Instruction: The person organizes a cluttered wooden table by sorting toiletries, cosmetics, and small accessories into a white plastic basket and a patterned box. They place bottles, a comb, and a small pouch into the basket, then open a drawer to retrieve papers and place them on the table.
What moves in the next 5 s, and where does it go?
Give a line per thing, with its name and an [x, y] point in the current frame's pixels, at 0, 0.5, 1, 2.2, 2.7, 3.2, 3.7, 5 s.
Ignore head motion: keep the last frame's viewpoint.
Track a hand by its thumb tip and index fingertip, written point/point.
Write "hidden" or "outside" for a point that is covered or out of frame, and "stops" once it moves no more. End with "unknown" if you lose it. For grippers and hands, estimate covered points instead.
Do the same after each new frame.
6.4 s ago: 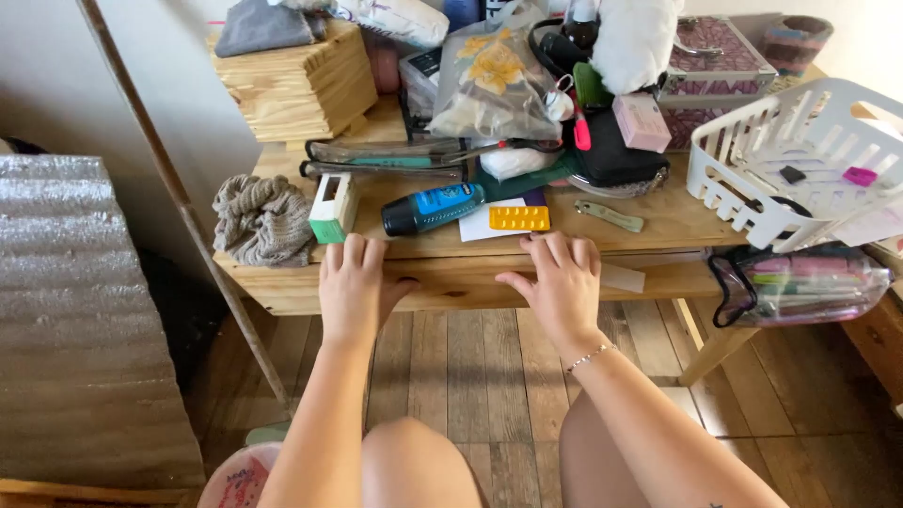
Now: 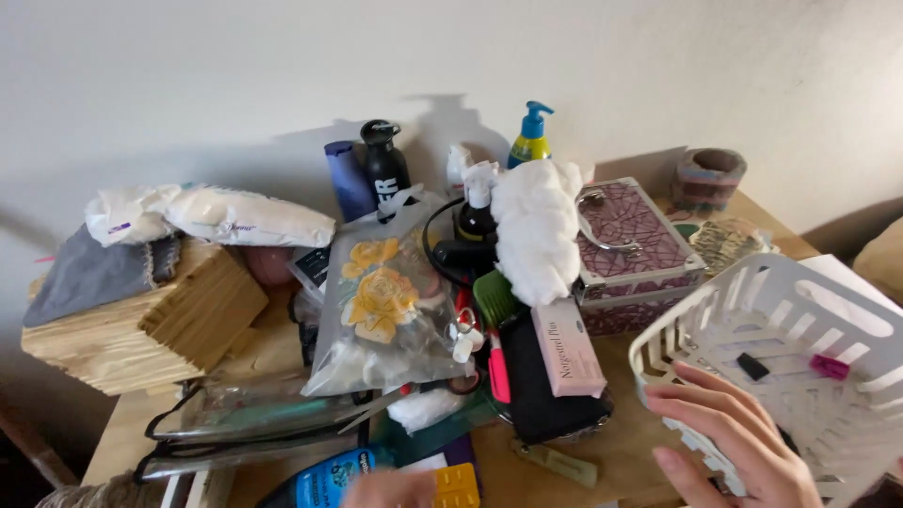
clear plastic pouch with yellow flowers: [384, 303] [388, 299] [396, 296] [252, 410] [259, 410] [263, 407] [277, 382] [277, 382]
left hand: [415, 466]/[421, 440] [349, 341]/[313, 323] [372, 329]/[320, 301] [166, 476]/[157, 459] [221, 490]/[126, 492] [239, 486]/[172, 483] outside/[225, 495] [268, 504]/outside
right hand: [654, 445]/[646, 401] [476, 433]/[459, 387] [465, 373]/[460, 327] [487, 356]/[459, 323] [476, 371]/[449, 324] outside/[344, 496] [353, 492]/[350, 465] [346, 502]/outside

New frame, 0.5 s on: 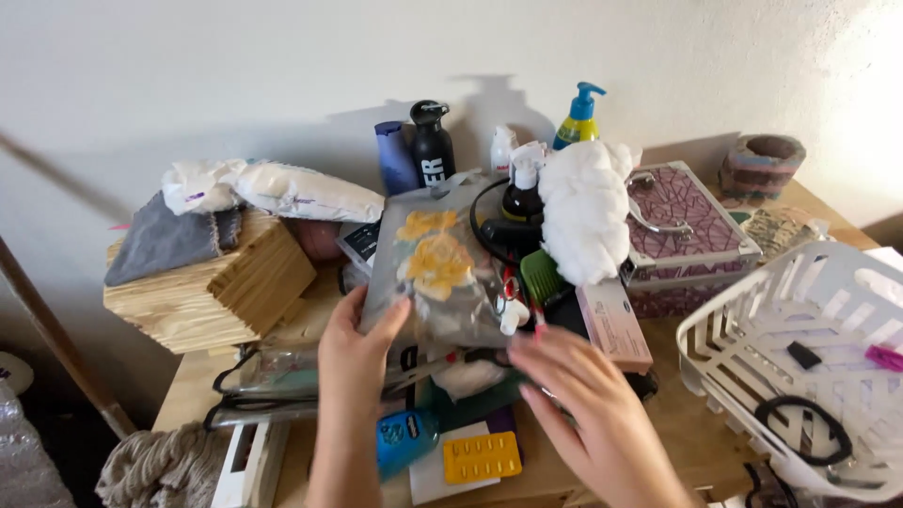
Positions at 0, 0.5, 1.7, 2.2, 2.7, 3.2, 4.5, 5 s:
clear plastic pouch with yellow flowers: [435, 271] [443, 267] [309, 368] [316, 367] [320, 364] [329, 340] stops
left hand: [406, 303]/[367, 289] [429, 292]/[375, 268] [241, 418]/[228, 405] [288, 434]/[205, 431] [303, 432]/[243, 427] [365, 468]/[288, 441] [329, 449]/[259, 447] [378, 447]/[319, 437]
right hand: [525, 393]/[510, 350] [511, 340]/[507, 297] [530, 328]/[503, 296] [520, 341]/[494, 296] [413, 486]/[399, 445] [403, 446]/[400, 422] [402, 451]/[405, 462] [497, 456]/[514, 467]

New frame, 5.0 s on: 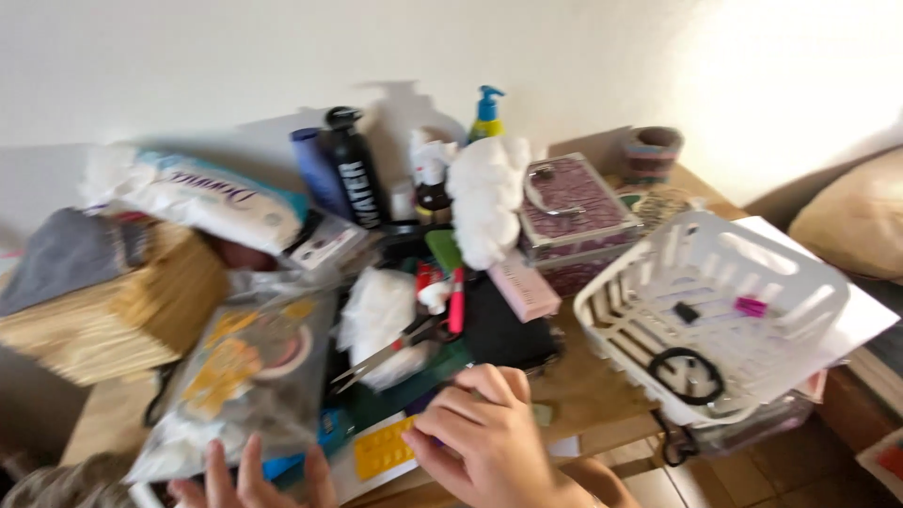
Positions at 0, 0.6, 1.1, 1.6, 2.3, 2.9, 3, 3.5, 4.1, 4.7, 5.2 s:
white slotted plastic basket: [705, 313] [705, 313] [683, 325] [680, 322] [706, 323] [711, 325] [723, 315] [665, 338] [662, 305] [654, 313] [755, 278]
black hair tie with black and pink clips: [694, 353] [694, 353] [675, 331] [723, 326] [363, 242] [337, 288] stops
small striped pot: [649, 152] [649, 152] [649, 152] [649, 152] [649, 152] [649, 152] [649, 152] [655, 151] [618, 162] [644, 111] [462, 128]
left hand: [308, 446]/[245, 444] [680, 363]/[672, 356] [656, 321]/[659, 308] [714, 323]/[709, 310] [370, 249]/[352, 253] [655, 311]/[639, 253] [675, 248]/[664, 220] [655, 153]/[637, 129] [632, 180]/[588, 140] [657, 120]/[607, 87] [486, 114]/[417, 79]
right hand: [407, 424]/[425, 433] [817, 309]/[867, 271] [810, 289]/[801, 281] [810, 285]/[799, 275] [826, 314]/[800, 295] [862, 285]/[797, 279] [867, 266]/[807, 272] [762, 272]/[733, 274] [764, 255]/[720, 255] [784, 252]/[740, 257] [738, 223]/[686, 234]

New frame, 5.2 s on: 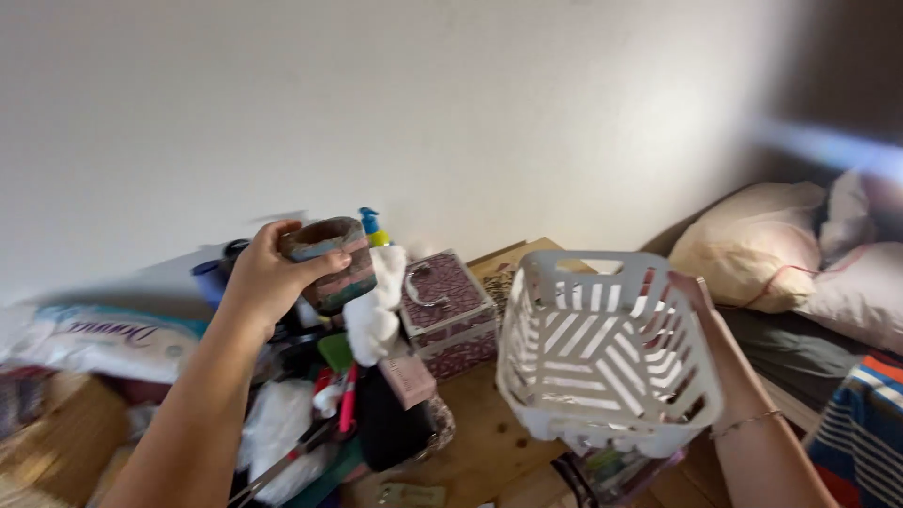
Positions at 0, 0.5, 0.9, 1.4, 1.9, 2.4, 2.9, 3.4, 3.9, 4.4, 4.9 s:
white slotted plastic basket: [604, 346] [433, 340] [338, 396] [269, 488] [342, 415] [366, 300] [352, 324] [384, 304] [422, 281] [448, 244] [574, 234]
small striped pot: [330, 262] [89, 381] outside outside outside stops
stack of patterned cards and packets: [505, 282] [505, 282] [505, 282] [505, 282] [505, 282] [505, 282] [505, 282] [527, 294] [545, 275] [602, 232] [606, 336]
left hand: [349, 249]/[297, 223] [104, 368]/[30, 349] outside outside [153, 504]/[150, 413] [326, 428]/[292, 432] [317, 447]/[295, 431] unknown
right hand: [556, 310]/[540, 317] [393, 245]/[402, 276] [391, 303]/[386, 322] [306, 375]/[307, 393] [419, 329]/[410, 324] [528, 266]/[566, 250] [511, 306]/[556, 260] [520, 293]/[569, 259] [536, 272]/[591, 257] [601, 225]/[658, 220] [601, 325]/[644, 304]

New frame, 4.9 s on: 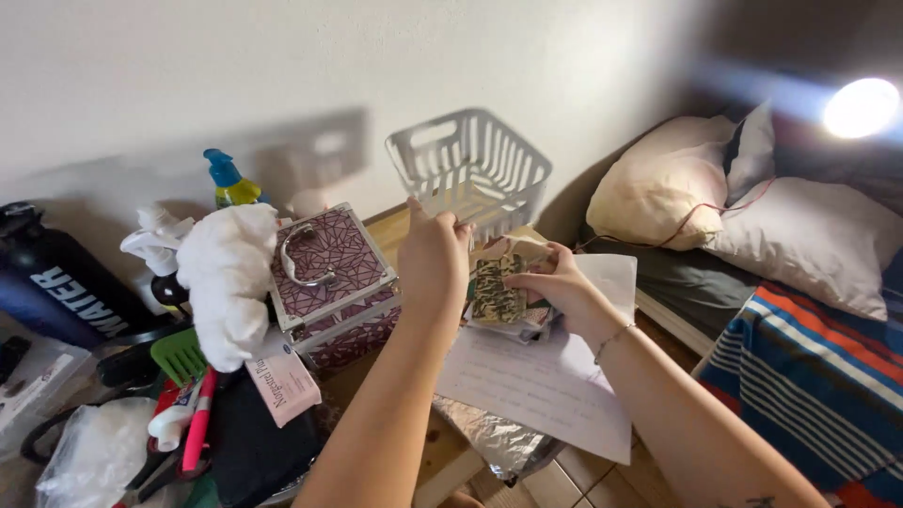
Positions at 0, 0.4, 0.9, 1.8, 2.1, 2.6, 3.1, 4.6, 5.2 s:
white slotted plastic basket: [468, 172] [446, 195] [456, 190] [461, 197] stops
stack of patterned cards and packets: [505, 286] [500, 284] [500, 289] [470, 298] [462, 301] stops
blue Nivea lotion bottle: [21, 303] [21, 303] [21, 303] [21, 303] [21, 303] [21, 303] outside [381, 131] [441, 141]
left hand: [468, 230]/[454, 234] [457, 237]/[446, 240] [465, 227]/[459, 237] [423, 257]/[411, 222] [288, 302]/[275, 273] outside outside [370, 109]/[333, 56] [441, 117]/[432, 89]
right hand: [501, 273]/[546, 246] [489, 279]/[538, 247] [496, 283]/[541, 251] [461, 293]/[521, 264] [425, 257]/[490, 221] [192, 341]/[201, 285] [202, 332]/[213, 324] [451, 242]/[477, 191] [460, 236]/[508, 196]

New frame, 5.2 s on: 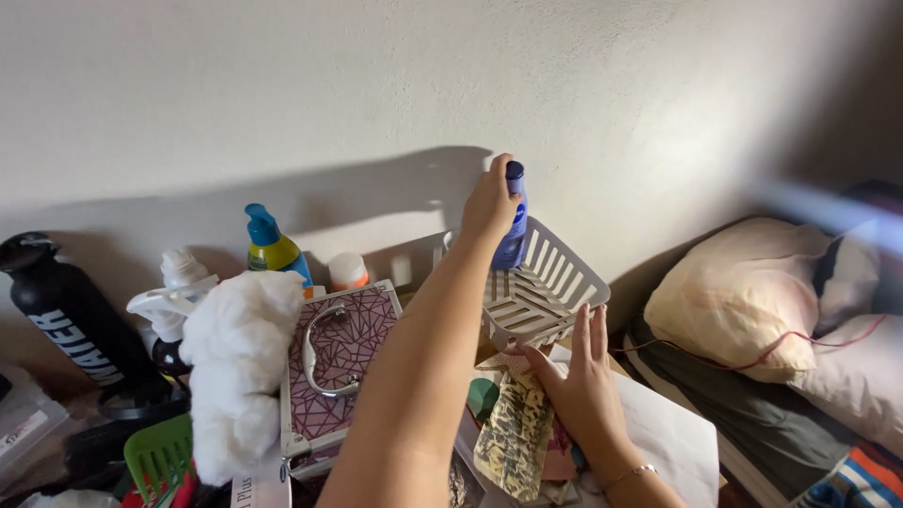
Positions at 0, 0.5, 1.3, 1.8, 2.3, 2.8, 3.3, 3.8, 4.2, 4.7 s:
teal and yellow pump bottle: [277, 254] [277, 254] [277, 254] [258, 258] [241, 223] [484, 222] [485, 236] stops
small orange container with white cap: [348, 272] [348, 272] [348, 272] [348, 272] [348, 272] [348, 272] [348, 272] [306, 256] [367, 245] [498, 285]
left hand: [516, 194]/[511, 162] [515, 205]/[509, 148] [473, 223]/[454, 181] [268, 231]/[228, 194] [248, 160]/[222, 147] [483, 162]/[462, 149] [497, 202]/[475, 169] [354, 270]/[337, 257] [379, 229]/[353, 243] [497, 287]/[480, 261]

